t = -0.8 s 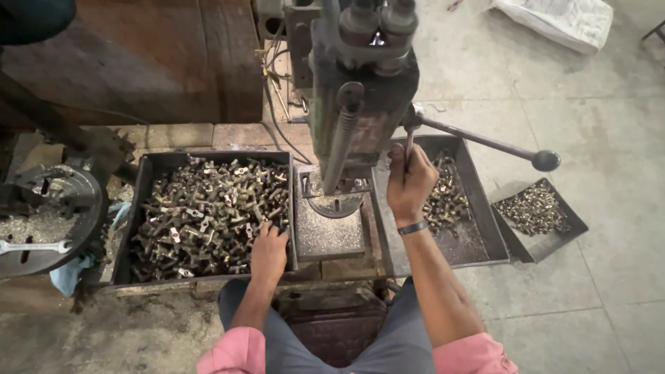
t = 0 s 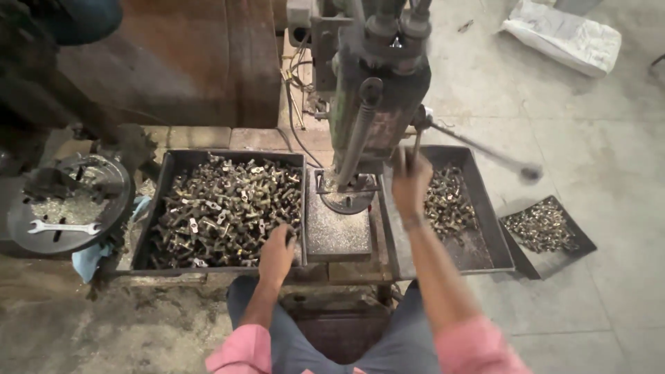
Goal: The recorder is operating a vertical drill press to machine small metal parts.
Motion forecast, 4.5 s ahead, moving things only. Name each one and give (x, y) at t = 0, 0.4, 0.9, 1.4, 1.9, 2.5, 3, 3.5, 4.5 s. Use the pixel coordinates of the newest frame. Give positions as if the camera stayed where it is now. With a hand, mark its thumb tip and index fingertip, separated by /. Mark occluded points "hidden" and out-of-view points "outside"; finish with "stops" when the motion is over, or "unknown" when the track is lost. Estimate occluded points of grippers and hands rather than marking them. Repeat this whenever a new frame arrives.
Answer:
drill press feed handle with ball knobs: (423, 121) (430, 111) (430, 111) (432, 110) (430, 118) (431, 122) (433, 124) (428, 126) (431, 107)
small brass part: (339, 185) (355, 205) (418, 189) hidden hidden hidden hidden hidden hidden
small brass part: (290, 235) (300, 218) (349, 183) (351, 182) (347, 184) (347, 184) (347, 184) (347, 184) (414, 197)
left hand: (295, 240)/(289, 230) (299, 224)/(295, 207) (356, 198)/(354, 185) (349, 200)/(349, 188) (289, 231)/(291, 226) (298, 241)/(291, 233) (297, 243)/(292, 229) (294, 238)/(287, 224) (358, 191)/(357, 176)
right hand: (402, 147)/(396, 156) (356, 183)/(347, 192) (437, 183)/(423, 179) (509, 34)/(505, 28) (417, 152)/(412, 174) (415, 148)/(410, 160) (417, 142)/(411, 149) (407, 132)/(407, 136) (429, 186)/(421, 192)

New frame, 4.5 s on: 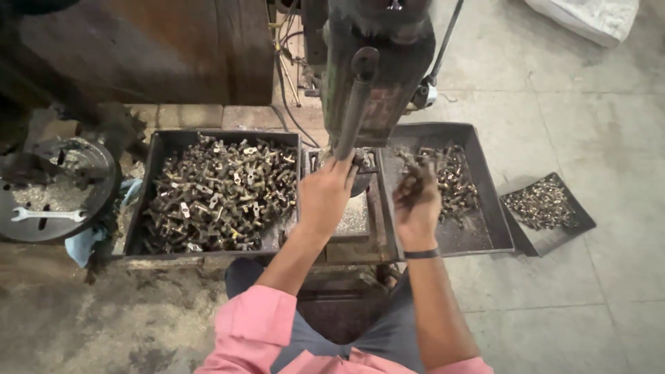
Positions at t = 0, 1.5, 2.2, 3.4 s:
drill press feed handle with ball knobs: (430, 83) (432, 99) (431, 102) (433, 85)
small brass part: (341, 161) (344, 166) (344, 166) (360, 164)
left hand: (354, 172)/(353, 157) (283, 225)/(289, 218) (283, 228)/(284, 225) (334, 194)/(329, 167)
right hand: (427, 167)/(419, 174) (415, 127)/(409, 142) (414, 119)/(409, 125) (372, 162)/(361, 164)

